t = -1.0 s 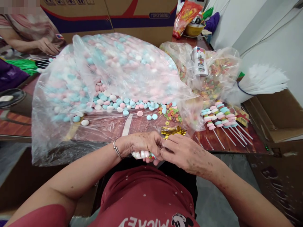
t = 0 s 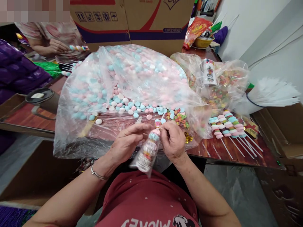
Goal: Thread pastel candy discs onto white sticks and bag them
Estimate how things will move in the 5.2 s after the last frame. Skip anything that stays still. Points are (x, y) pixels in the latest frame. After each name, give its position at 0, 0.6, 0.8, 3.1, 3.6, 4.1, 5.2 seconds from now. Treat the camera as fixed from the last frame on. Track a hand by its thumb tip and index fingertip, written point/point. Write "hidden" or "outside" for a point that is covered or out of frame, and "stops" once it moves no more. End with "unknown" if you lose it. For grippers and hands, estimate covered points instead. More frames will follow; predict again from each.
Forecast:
bagged candy skewer: (149, 151) (120, 171) (131, 142) hidden hidden hidden hidden
thick stack of printed bags: (209, 72) (209, 72) (209, 72) (209, 72) (207, 70) (230, 81) (169, 144)
left hand: (145, 134)/(147, 128) (113, 114)/(126, 138) (122, 135)/(129, 153) unknown
right hand: (162, 129)/(157, 131) (139, 138)/(134, 140) (137, 139)/(132, 140) (229, 86)/(224, 83) (203, 82)/(213, 72) (233, 90)/(227, 81) (179, 135)/(173, 121)

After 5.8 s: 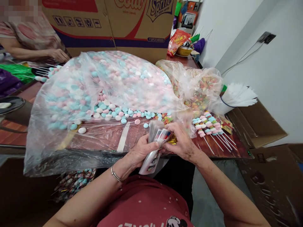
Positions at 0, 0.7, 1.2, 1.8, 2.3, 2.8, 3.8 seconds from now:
thick stack of printed bags: (153, 148) (153, 148) (151, 160) (148, 169) (142, 170) (108, 161) (126, 163)
thin stack of printed bags: hidden hidden hidden hidden (168, 157) (154, 138) hidden
left hand: (160, 143)/(162, 138) (161, 140)/(160, 136) (161, 145)/(158, 146) (158, 162)/(156, 163) (151, 157)/(153, 162) (113, 147)/(121, 142) (134, 165)/(137, 158)
right hand: (164, 141)/(163, 134) (165, 141)/(164, 133) (162, 152)/(164, 146) (162, 168)/(159, 161) (175, 152)/(175, 147) (161, 135)/(164, 133) (144, 141)/(143, 129)

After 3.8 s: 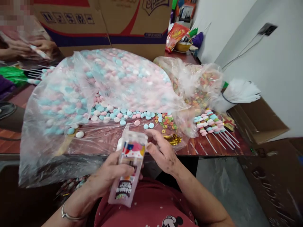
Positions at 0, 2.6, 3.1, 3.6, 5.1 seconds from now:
thick stack of printed bags: (128, 168) (188, 71) (187, 71) (177, 69) (183, 71)
right hand: (145, 144)/(144, 131) (197, 70)/(197, 72) (200, 70)/(201, 70) (185, 64)/(180, 62) (150, 149)/(149, 143)

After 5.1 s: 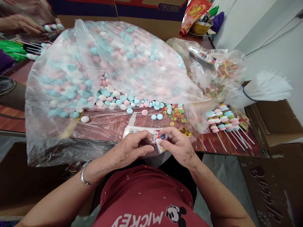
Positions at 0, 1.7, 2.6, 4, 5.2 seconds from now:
single clear printed bag: (152, 144) (152, 149) (145, 147) (147, 144) (153, 123)
pastel candy skewer: hidden hidden (181, 145) (169, 145) (167, 138)
left hand: (152, 145)/(149, 148) (156, 149)/(156, 151) (148, 147)/(145, 152) (151, 142)/(146, 148) (142, 111)/(163, 124)

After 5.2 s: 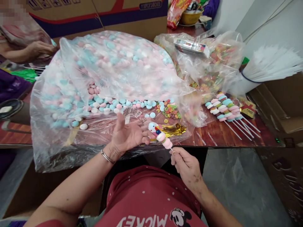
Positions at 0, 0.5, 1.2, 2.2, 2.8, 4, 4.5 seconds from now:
single clear printed bag: (144, 122) (141, 121) (139, 122) (144, 122) (142, 125) (153, 126) hidden
pastel candy skewer: (160, 136) (150, 135) (149, 137) (148, 129) (143, 126) (153, 126) hidden
left hand: (121, 110)/(150, 122) (149, 116)/(149, 121) (132, 109)/(142, 109) (156, 125)/(156, 126) (153, 118)/(150, 119) (161, 140)/(162, 142) (144, 159)/(154, 148)
right hand: (174, 152)/(170, 157) (166, 155)/(162, 159) (160, 156)/(158, 163) (158, 145)/(155, 152) unknown

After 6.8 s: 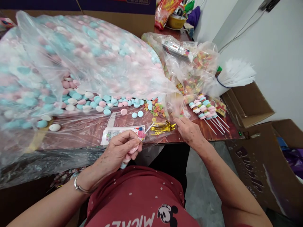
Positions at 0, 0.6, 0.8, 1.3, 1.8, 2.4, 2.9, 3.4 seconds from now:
single clear printed bag: (131, 152) (132, 152) (133, 152) (144, 151) (140, 153) (129, 165) (142, 135) (100, 186)
pastel candy skewer: (131, 152) (132, 152) (133, 152) (144, 151) (140, 153) (129, 165) (144, 134) (100, 186)
gold twist tie: hidden hidden (181, 124) (147, 129) (145, 135) (147, 131) (149, 128) (112, 156)
left hand: (141, 139)/(136, 145) (141, 140)/(137, 146) (142, 139)/(137, 144) (154, 138)/(149, 143) (152, 139)/(148, 141) (145, 163)/(148, 162) (147, 146)/(151, 146) (114, 150)/(122, 154)
right hand: (180, 124)/(175, 124) (178, 124)/(175, 124) (186, 123)/(181, 123) (156, 137)/(151, 141) (153, 143)/(149, 143) (149, 157)/(150, 158) (150, 127)/(148, 133) (117, 156)/(115, 160)

